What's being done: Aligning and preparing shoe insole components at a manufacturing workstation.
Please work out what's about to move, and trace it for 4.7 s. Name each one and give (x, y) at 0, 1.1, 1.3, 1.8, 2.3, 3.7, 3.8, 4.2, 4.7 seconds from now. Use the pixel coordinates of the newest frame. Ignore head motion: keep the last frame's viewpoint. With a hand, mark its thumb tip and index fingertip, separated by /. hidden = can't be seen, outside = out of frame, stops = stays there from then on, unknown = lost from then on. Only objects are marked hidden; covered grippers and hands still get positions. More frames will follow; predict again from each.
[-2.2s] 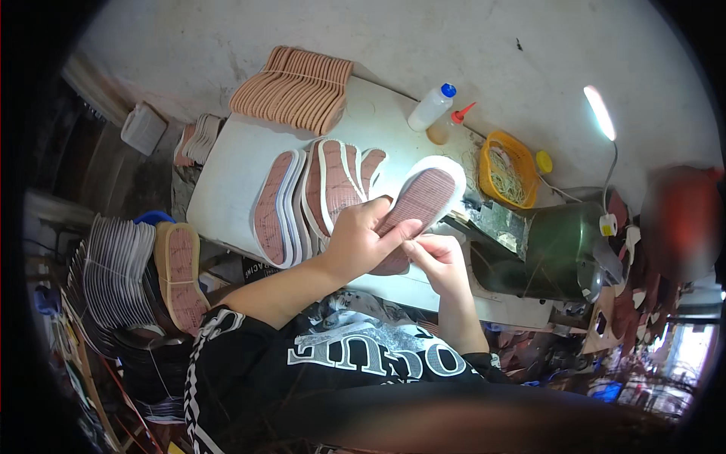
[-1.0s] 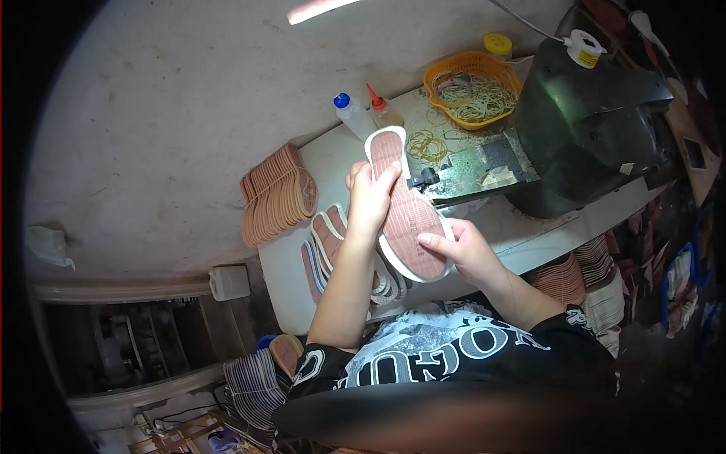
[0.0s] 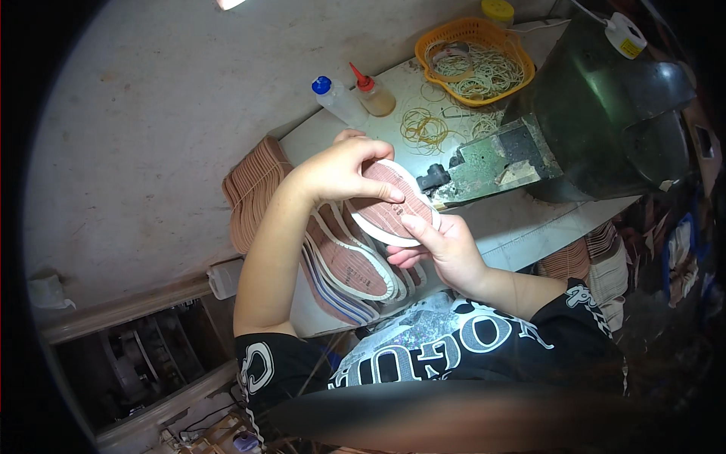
pink insole with white edging: (383, 202) (419, 247) (432, 247) (411, 224) (401, 195) (397, 261) (422, 262) (438, 236) (354, 252)
left hand: (396, 202)/(381, 172) (410, 206)/(409, 239) (416, 232)/(411, 248) (389, 193)/(385, 216) (372, 139)/(335, 127) (410, 206)/(403, 230) (413, 205)/(409, 233) (406, 185)/(381, 225) (270, 201)/(304, 201)
right hand: (410, 220)/(393, 231) (429, 237)/(417, 249) (431, 216)/(422, 235) (437, 295)/(431, 293) (412, 238)/(401, 246) (424, 205)/(411, 215) (436, 226)/(422, 233) (459, 238)/(445, 250) (367, 287)/(361, 276)

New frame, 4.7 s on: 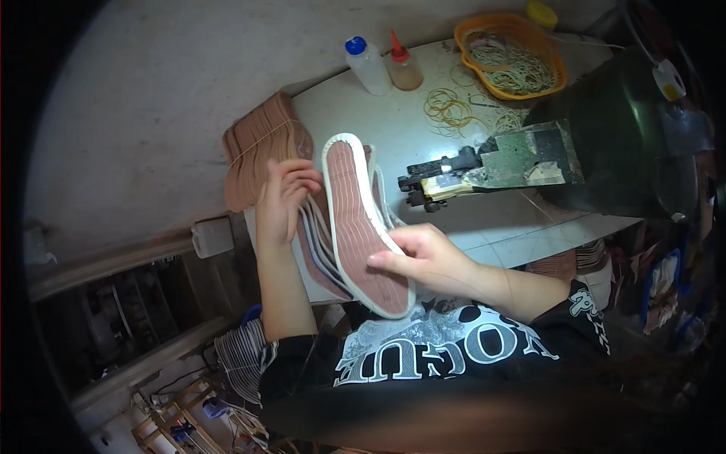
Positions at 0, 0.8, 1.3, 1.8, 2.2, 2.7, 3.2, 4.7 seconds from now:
pink insole with white edging: (360, 225) (369, 238) (375, 245) stops
pink insole with white edging: (314, 263) (357, 241) (415, 227) (390, 194) (417, 184) (417, 174) (405, 177) (376, 239)
left hand: (273, 161)/(310, 165) (368, 275)/(330, 227) (423, 244)/(420, 224) (395, 161)/(384, 145) (417, 135)/(411, 135) (410, 120)/(403, 124) (423, 168)/(429, 123) (392, 250)/(394, 214)
right hand: (375, 264)/(366, 252) (390, 315)/(382, 274) (432, 286)/(426, 276) (425, 251)/(426, 247) (450, 229)/(443, 230) (444, 253)/(435, 255) (429, 213)/(415, 228) (449, 218)/(454, 215)

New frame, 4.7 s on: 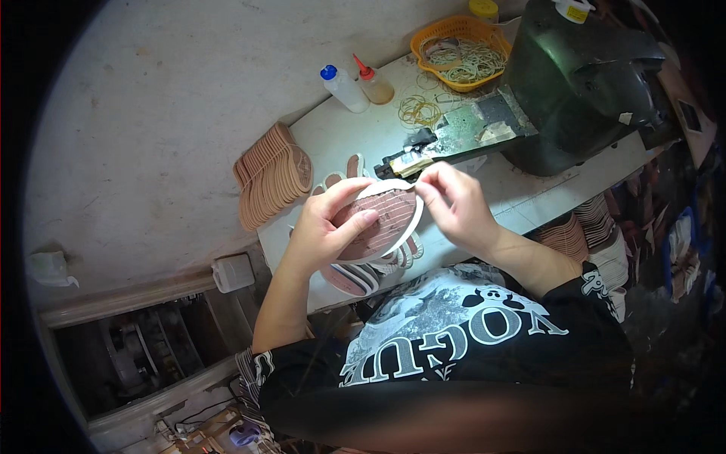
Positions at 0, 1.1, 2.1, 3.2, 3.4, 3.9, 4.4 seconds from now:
pink insole with white edging: (369, 225) (374, 254) (375, 228) (359, 191) (354, 220) (373, 254) (372, 272)
left hand: (373, 219)/(372, 190) (391, 241)/(396, 223) (399, 224)/(397, 200) (372, 178)/(367, 174) (365, 230)/(370, 198) (380, 248)/(380, 214) (386, 256)/(395, 233)
right hand: (420, 188)/(425, 187) (431, 229)/(437, 218) (409, 247)/(391, 225) (394, 187)/(380, 194) (397, 240)/(386, 226) (421, 198)/(422, 208) (421, 238)/(416, 222)

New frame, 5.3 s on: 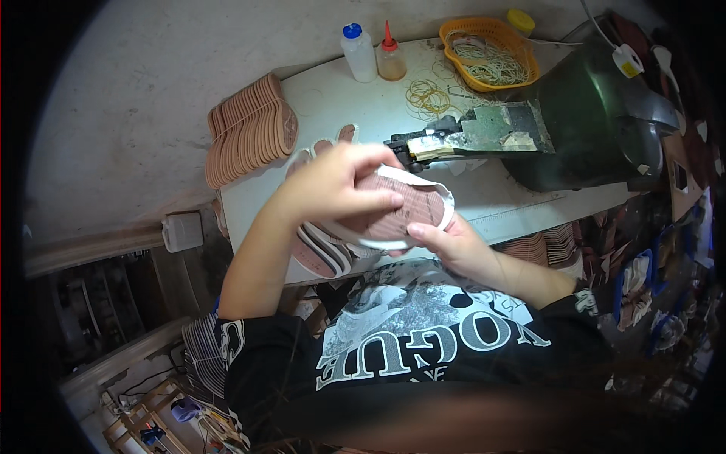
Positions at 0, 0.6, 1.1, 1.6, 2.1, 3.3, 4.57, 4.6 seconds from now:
pink insole with white edging: (380, 208) (389, 146) (370, 155) (387, 199) (430, 194) (401, 127) (378, 202) (381, 203)
left hand: (400, 204)/(394, 183) (405, 132)/(395, 131) (387, 138)/(373, 140) (395, 160)/(388, 170) (416, 168)/(404, 188) (391, 85)/(367, 50) (414, 152)/(395, 168) (415, 152)/(397, 169)
right hand: (412, 225)/(389, 202) (415, 166)/(398, 150) (417, 156)/(392, 158) (426, 152)/(410, 164) (437, 176)/(425, 172) (416, 170)/(400, 179) (429, 142)/(409, 159) (429, 142)/(409, 159)

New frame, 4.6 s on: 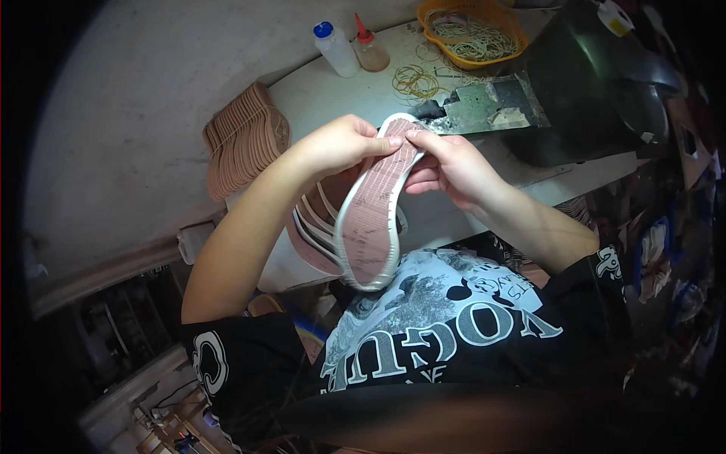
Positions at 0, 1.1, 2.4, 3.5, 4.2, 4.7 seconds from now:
pink insole with white edging: (374, 199) (371, 169) (384, 185) (432, 159) (363, 197) (331, 186)
left hand: (403, 143)/(388, 162) (345, 122)/(359, 116) (365, 175)/(375, 172) (404, 111)/(384, 123) (354, 200)/(268, 160) (278, 226)/(260, 216)
right hand: (415, 131)/(398, 151) (390, 202)/(380, 195) (431, 204)/(427, 174) (459, 204)/(441, 207) (426, 235)/(413, 254) (387, 220)/(372, 211)

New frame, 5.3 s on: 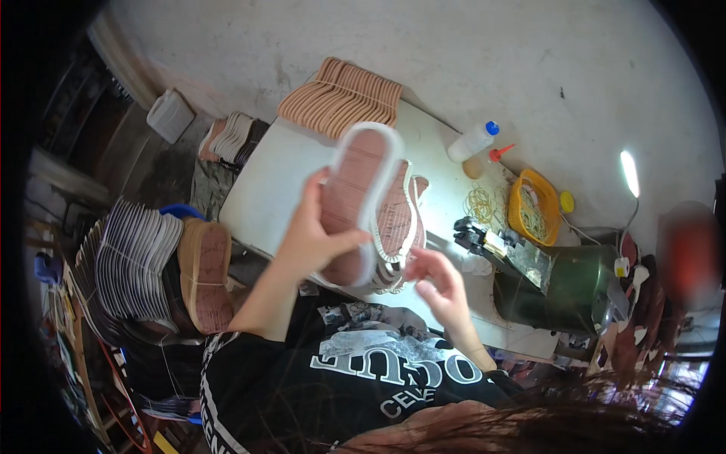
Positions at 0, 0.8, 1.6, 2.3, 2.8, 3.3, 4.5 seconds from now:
pink insole with white edging: (355, 204) (447, 241) (453, 239) (444, 235) (439, 221) (432, 214) (449, 244)
left hand: (366, 235)/(331, 174) (469, 254)/(464, 233) (486, 210)/(471, 199) (476, 233)/(496, 209) (473, 227)/(464, 204) (470, 224)/(445, 206) (479, 224)/(460, 227)
right hand: (413, 283)/(416, 250) (460, 269)/(450, 269) (476, 273)/(466, 264) (468, 259)/(449, 255) (481, 248)/(457, 240) (488, 240)/(463, 238) (444, 302)/(431, 302)

